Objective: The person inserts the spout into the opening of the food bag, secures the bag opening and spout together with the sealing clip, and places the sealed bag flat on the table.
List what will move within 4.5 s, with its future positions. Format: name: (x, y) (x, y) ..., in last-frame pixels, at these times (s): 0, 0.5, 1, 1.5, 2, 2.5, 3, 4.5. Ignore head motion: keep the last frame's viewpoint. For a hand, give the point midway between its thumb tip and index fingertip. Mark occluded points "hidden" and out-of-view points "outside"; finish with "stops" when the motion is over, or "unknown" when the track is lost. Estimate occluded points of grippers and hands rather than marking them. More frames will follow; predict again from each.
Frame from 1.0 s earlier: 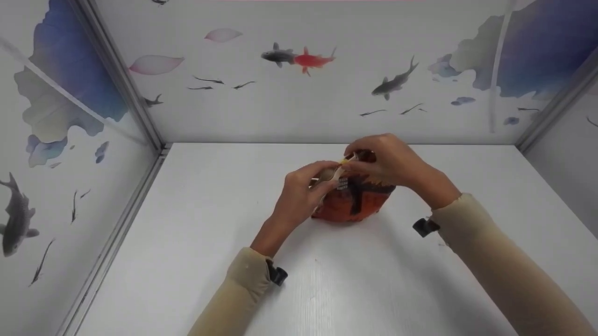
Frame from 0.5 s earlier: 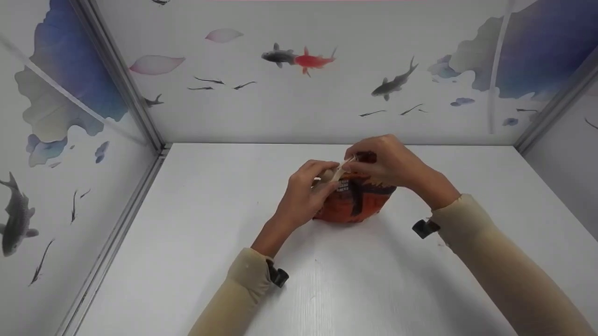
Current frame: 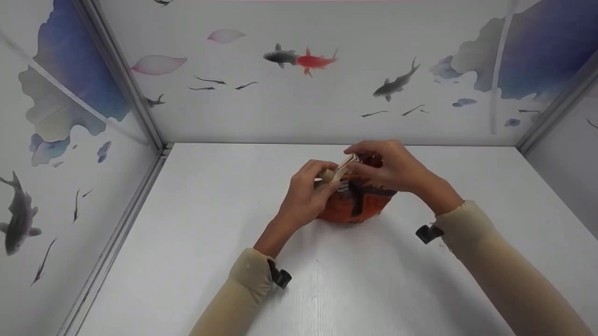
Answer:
right hand: (350, 164) (353, 166) (353, 168) (355, 169) (354, 168) (361, 164) (382, 172) (391, 193)

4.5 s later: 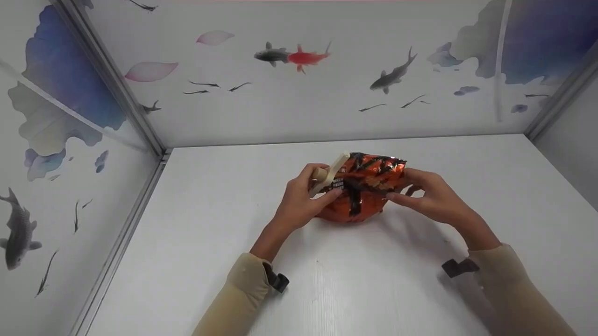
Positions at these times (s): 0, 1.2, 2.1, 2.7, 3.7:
orange snack bag: (359, 189) (359, 188) (357, 193) (355, 201) (353, 203)
cream sealing clip with spout: (328, 175) (328, 170) (324, 171) (322, 176) (318, 183)
left hand: (339, 180) (337, 175) (333, 172) (332, 178) (322, 182)
right hand: (391, 189) (392, 195) (388, 196) (386, 197) (382, 200)

